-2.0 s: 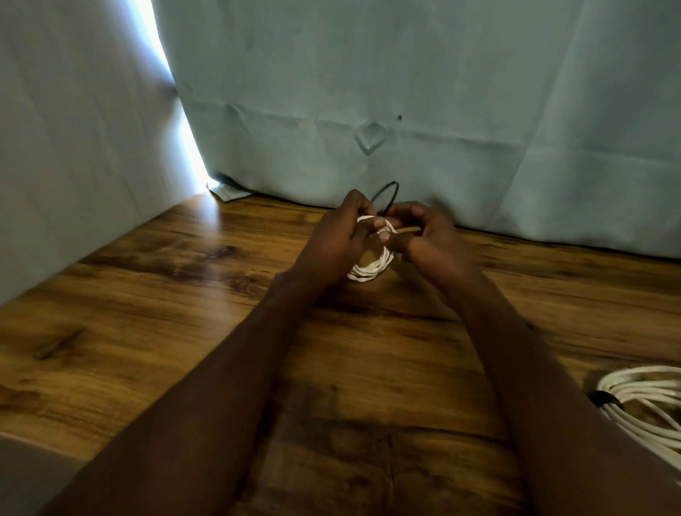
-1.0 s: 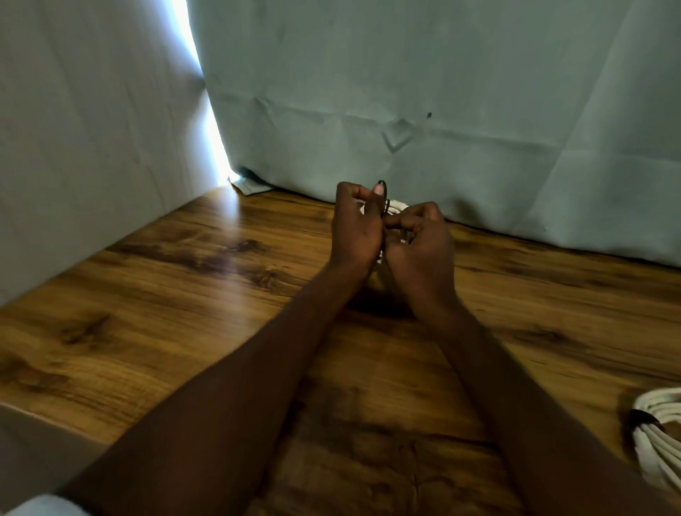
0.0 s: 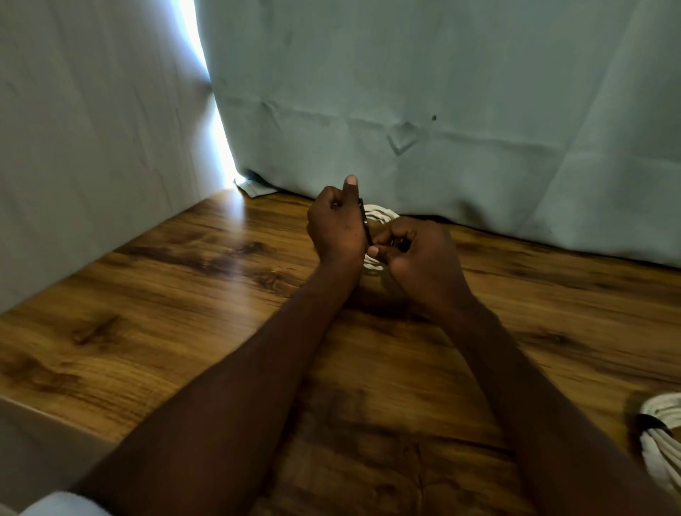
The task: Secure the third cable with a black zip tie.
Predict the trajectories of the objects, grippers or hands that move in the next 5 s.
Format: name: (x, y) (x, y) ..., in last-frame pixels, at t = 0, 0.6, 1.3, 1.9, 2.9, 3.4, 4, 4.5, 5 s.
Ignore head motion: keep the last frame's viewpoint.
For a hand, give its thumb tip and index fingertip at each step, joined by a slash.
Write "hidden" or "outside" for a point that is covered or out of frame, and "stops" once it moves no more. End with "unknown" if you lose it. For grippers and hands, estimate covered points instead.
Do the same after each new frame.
small coiled white cable: (376, 236) (399, 256) (388, 260) (431, 278) (432, 273) (442, 271) (428, 262) (400, 261) (438, 272)
black zip tie: (365, 223) (418, 189) (400, 191) hidden hidden (450, 242) (437, 255) (400, 236) (444, 241)
left hand: (348, 178)/(350, 211) (378, 181)/(388, 221) (388, 193)/(379, 225) (456, 214)/(426, 241) (459, 245)/(448, 242) (448, 254)/(454, 241) (433, 224)/(441, 228) (397, 223)/(403, 225) (435, 246)/(440, 226)
right hand: (368, 251)/(369, 247) (417, 209)/(412, 207) (396, 217)/(391, 216) (443, 239)/(430, 240) (446, 240)/(428, 247) (462, 235)/(458, 238) (456, 208)/(464, 195) (409, 230)/(405, 224) (433, 234)/(425, 236)

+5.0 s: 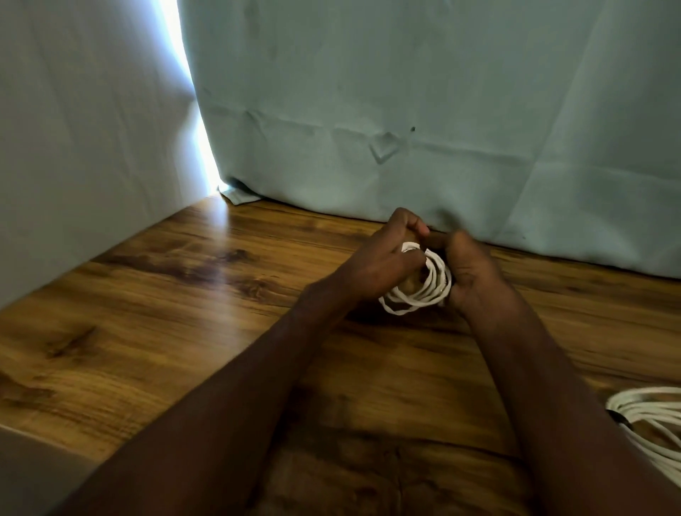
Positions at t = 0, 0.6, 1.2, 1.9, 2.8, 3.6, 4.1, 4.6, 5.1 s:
small coiled white cable: (418, 278) (409, 265) (366, 262) (371, 273) (418, 279) (384, 258) (387, 271) (400, 279) (432, 278)
black zip tie: (424, 248) (405, 230) (381, 235) (374, 241) (427, 256) (388, 218) (382, 226) (388, 213) (436, 251)
left hand: (415, 253)/(419, 233) (403, 246)/(400, 231) (380, 221)/(388, 231) (364, 241)/(367, 252) (421, 268)/(423, 239) (384, 227)/(392, 245) (389, 248)/(395, 256) (399, 247)/(410, 235) (423, 253)/(421, 235)
right hand: (413, 241)/(406, 242) (417, 228)/(409, 244) (384, 242)/(381, 232) (381, 260)/(372, 251) (423, 255)/(407, 248) (396, 247)/(396, 224) (390, 234)/(389, 226) (398, 229)/(392, 222) (422, 244)/(411, 241)

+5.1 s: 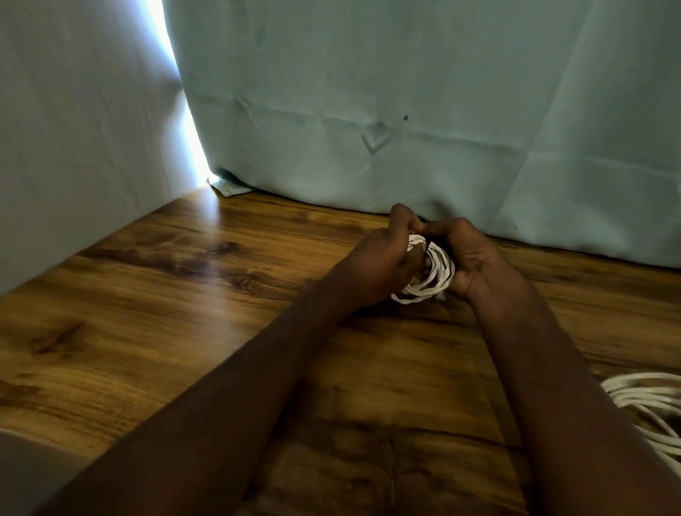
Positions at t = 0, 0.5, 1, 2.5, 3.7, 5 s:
small coiled white cable: (425, 269) (395, 250) (376, 253) (382, 252) (383, 237) (385, 251)
black zip tie: (429, 241) (391, 222) (383, 234) (380, 226) (379, 225) (391, 229)
left hand: (416, 244)/(414, 225) (381, 222)/(381, 225) (371, 234)/(383, 228) (384, 232)/(378, 245) (380, 231)/(407, 227) (385, 231)/(392, 232)
right hand: (415, 235)/(404, 232) (407, 225)/(404, 222) (391, 245)/(380, 228) (390, 226)/(394, 218) (388, 225)/(394, 222) (400, 229)/(402, 227)

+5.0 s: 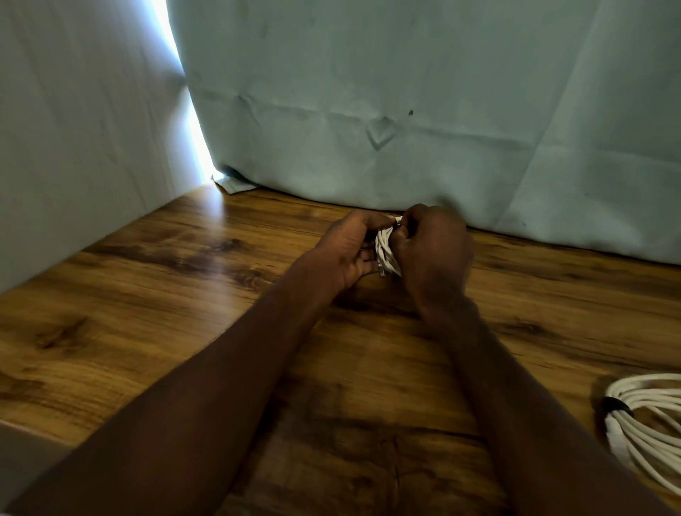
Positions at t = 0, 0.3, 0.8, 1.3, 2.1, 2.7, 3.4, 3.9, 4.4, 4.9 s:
left hand: (390, 228)/(396, 228) (387, 230)/(391, 231) (383, 230)/(388, 232) (384, 227)/(392, 230) (394, 223)/(393, 242) (389, 229)/(384, 249) (391, 230)/(386, 250) (387, 226)/(391, 244) (389, 226)/(392, 238) (385, 230)/(390, 229)
right hand: (405, 226)/(406, 224) (400, 229)/(399, 222) (402, 226)/(393, 217) (395, 227)/(391, 219) (408, 220)/(406, 209) (407, 226)/(401, 212) (404, 225)/(400, 216) (410, 223)/(401, 213) (401, 226)/(399, 223) (396, 221)/(395, 212)

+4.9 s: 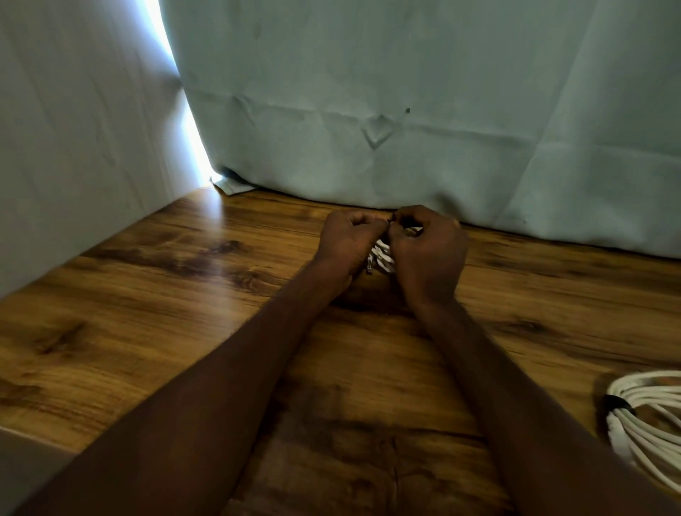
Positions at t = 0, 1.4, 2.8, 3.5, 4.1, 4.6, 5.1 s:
small coiled white cable: (384, 251) (388, 252) (396, 250) (395, 243) (397, 241) (403, 240) (398, 246)
black zip tie: (388, 226) (394, 225) (397, 225) (399, 218) (392, 219) (401, 216) (401, 224)
left hand: (383, 229)/(389, 228) (386, 226)/(391, 219) (389, 222)/(394, 214) (388, 222)/(395, 212) (383, 224)/(392, 215) (389, 222)/(396, 215) (389, 226)/(397, 219)
right hand: (394, 220)/(393, 211) (401, 227)/(399, 221) (408, 222)/(406, 221) (415, 218)/(415, 214) (400, 229)/(404, 209) (409, 219)/(418, 204) (397, 230)/(403, 211)

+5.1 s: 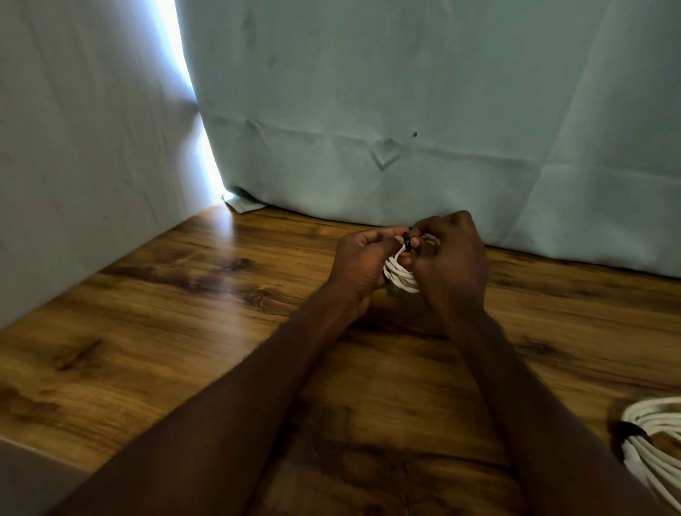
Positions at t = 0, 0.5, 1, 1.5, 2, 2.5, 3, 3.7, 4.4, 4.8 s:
right hand: (405, 250)/(410, 231) (426, 241)/(427, 228) (415, 246)/(415, 237) (415, 245)/(407, 237) (418, 241)/(411, 237) (414, 246)/(409, 243) stops

